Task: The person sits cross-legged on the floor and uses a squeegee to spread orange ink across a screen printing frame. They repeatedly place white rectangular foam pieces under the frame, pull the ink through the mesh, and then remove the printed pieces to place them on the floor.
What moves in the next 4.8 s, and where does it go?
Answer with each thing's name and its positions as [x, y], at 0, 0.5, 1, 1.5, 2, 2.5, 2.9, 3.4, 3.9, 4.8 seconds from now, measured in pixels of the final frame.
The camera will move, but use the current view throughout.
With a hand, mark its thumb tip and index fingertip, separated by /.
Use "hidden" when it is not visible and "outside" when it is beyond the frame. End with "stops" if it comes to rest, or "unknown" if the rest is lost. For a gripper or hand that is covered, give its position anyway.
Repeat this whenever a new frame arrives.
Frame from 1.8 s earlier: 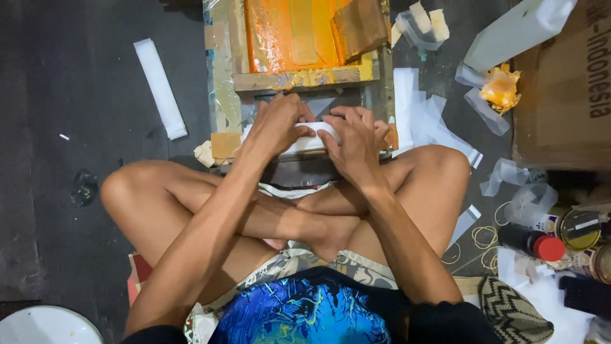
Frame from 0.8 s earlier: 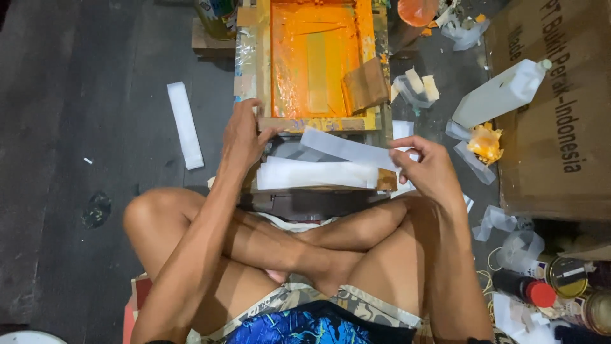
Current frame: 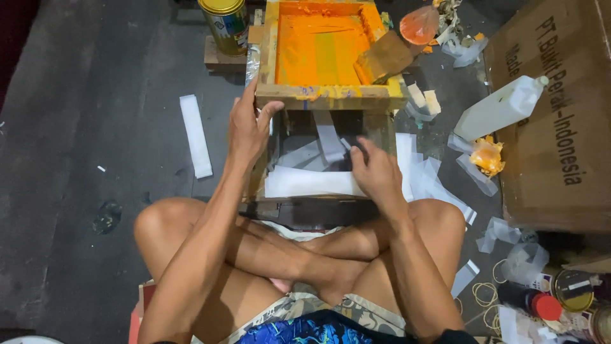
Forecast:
wooden screen printing frame with orange ink: [325, 50] [328, 29] [327, 25] [323, 53] [324, 54] [321, 73] [323, 74] [322, 66] stops
wooden squeegee: [384, 58] [384, 58] [384, 58] [384, 58] [384, 58] [384, 58] [384, 58] [344, 73] [324, 37] [328, 105]
thin white foam strip: [327, 134] [323, 106] [322, 103] [322, 128] [322, 128] hidden hidden hidden hidden hidden
left hand: [286, 102]/[261, 74] [267, 65]/[245, 35] [267, 63]/[245, 32] [276, 116]/[258, 86] [274, 114]/[257, 86] [278, 146]/[265, 120] [290, 121]/[266, 108] [306, 79]/[283, 45] [303, 51]/[308, 41] [311, 119]/[305, 113]
right hand: [353, 146]/[359, 139] [318, 160]/[322, 147] [315, 159]/[322, 141] [329, 162]/[328, 151] [328, 161]/[326, 145] [330, 160]/[325, 148] [352, 137]/[348, 130] [350, 84]/[355, 73] [332, 43]/[333, 31] [340, 117]/[344, 96]

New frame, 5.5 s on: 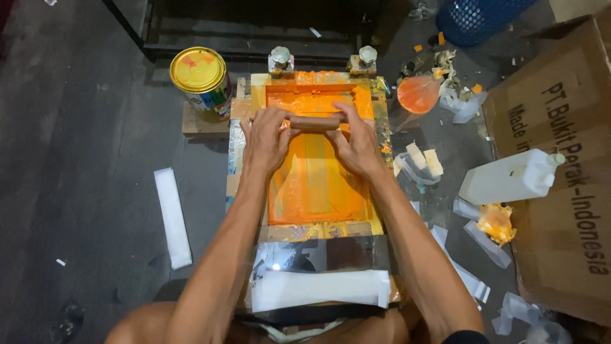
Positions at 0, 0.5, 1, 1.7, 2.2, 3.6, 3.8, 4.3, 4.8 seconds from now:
wooden squeegee: [314, 124] [320, 218] [321, 199] [316, 146] [321, 237] [319, 190] [323, 226] [321, 197] [313, 122]
left hand: [295, 130]/[294, 122] [297, 209]/[301, 199] [302, 203]/[291, 198] [293, 150]/[297, 140] [296, 226]/[302, 214] [294, 186]/[297, 178] [295, 218]/[299, 210] [302, 199]/[290, 193] [299, 132]/[291, 125]
right hand: [329, 132]/[333, 106] [325, 218]/[329, 202] [335, 200]/[345, 164] [322, 151]/[325, 137] [327, 233]/[332, 217] [330, 189]/[330, 176] [335, 222]/[336, 207] [335, 207]/[336, 169] [330, 136]/[335, 98]

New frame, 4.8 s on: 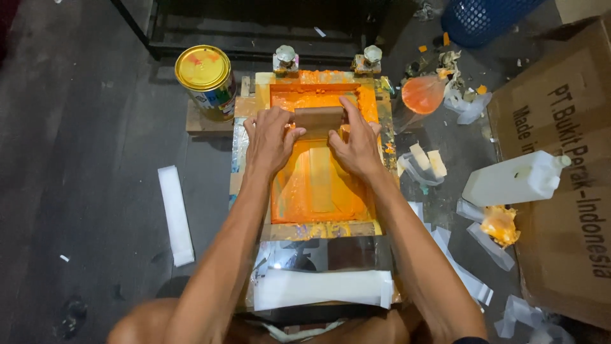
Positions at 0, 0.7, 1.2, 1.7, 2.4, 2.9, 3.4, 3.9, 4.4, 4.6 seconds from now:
wooden squeegee: [318, 120] [326, 220] [323, 172] [317, 123] [325, 217] [320, 152] [321, 145] [324, 216] [320, 178] [317, 137]
left hand: [302, 130]/[295, 123] [300, 222]/[303, 214] [304, 185]/[295, 177] [298, 134]/[294, 129] [302, 224]/[298, 219] [304, 163]/[294, 156] [298, 147]/[300, 140] [299, 219]/[300, 214] [302, 189]/[293, 185] [302, 149]/[293, 146]
right hand: [334, 135]/[340, 97] [342, 226]/[344, 212] [338, 188]/[340, 152] [334, 134]/[337, 117] [347, 227]/[343, 212] [341, 168]/[342, 134] [335, 150]/[332, 137] [337, 224]/[336, 209] [336, 189]/[342, 156] [332, 150]/[339, 119]

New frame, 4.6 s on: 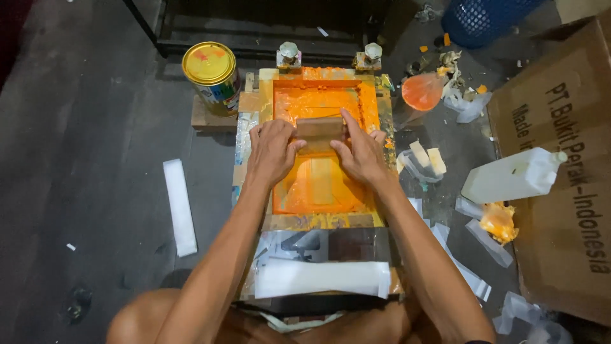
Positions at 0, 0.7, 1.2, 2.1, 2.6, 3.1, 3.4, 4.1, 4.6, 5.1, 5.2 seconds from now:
wooden squeegee: [319, 131] [322, 180] [326, 202] [318, 136] [326, 209] [319, 155] [320, 117] [325, 206] [322, 166] [319, 119] [319, 132]
left hand: [304, 142]/[296, 139] [297, 180]/[301, 172] [304, 209]/[298, 206] [299, 135]/[299, 131] [299, 210]/[300, 207] [301, 168]/[293, 162] [303, 128]/[295, 123] [298, 207]/[300, 200] [303, 175]/[294, 170] [302, 129]/[297, 121] [302, 139]/[298, 133]
right hand: [334, 144]/[341, 113] [335, 187]/[340, 173] [342, 213]/[343, 185] [328, 145]/[334, 131] [342, 215]/[345, 206] [339, 164]/[342, 136] [336, 129]/[343, 100] [336, 211]/[337, 203] [338, 176]/[343, 145] [334, 130]/[338, 109] [336, 140]/[338, 131]

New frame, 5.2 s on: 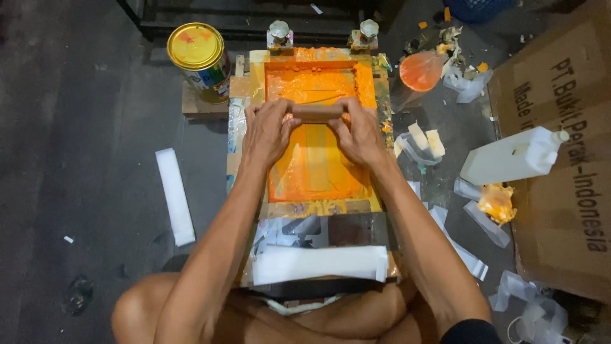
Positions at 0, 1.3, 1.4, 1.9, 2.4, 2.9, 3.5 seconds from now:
wooden screen printing frame with orange ink: [313, 130] [313, 130] [313, 130] [313, 130] [313, 130] [312, 130] [318, 107]
wooden squeegee: [316, 113] [316, 95] [316, 96] [324, 193] [383, 181] [377, 185] [377, 185]
left hand: [299, 121]/[295, 114] [300, 107]/[291, 97] [298, 107]/[291, 95] [301, 194]/[301, 183] [292, 229]/[255, 185] [285, 228]/[255, 189] [264, 184]/[237, 147]
right hand: [334, 120]/[337, 111] [332, 105]/[336, 81] [330, 106]/[336, 84] [333, 202]/[333, 188] [375, 186]/[385, 195] [387, 217]/[400, 205] [324, 228]/[320, 211]

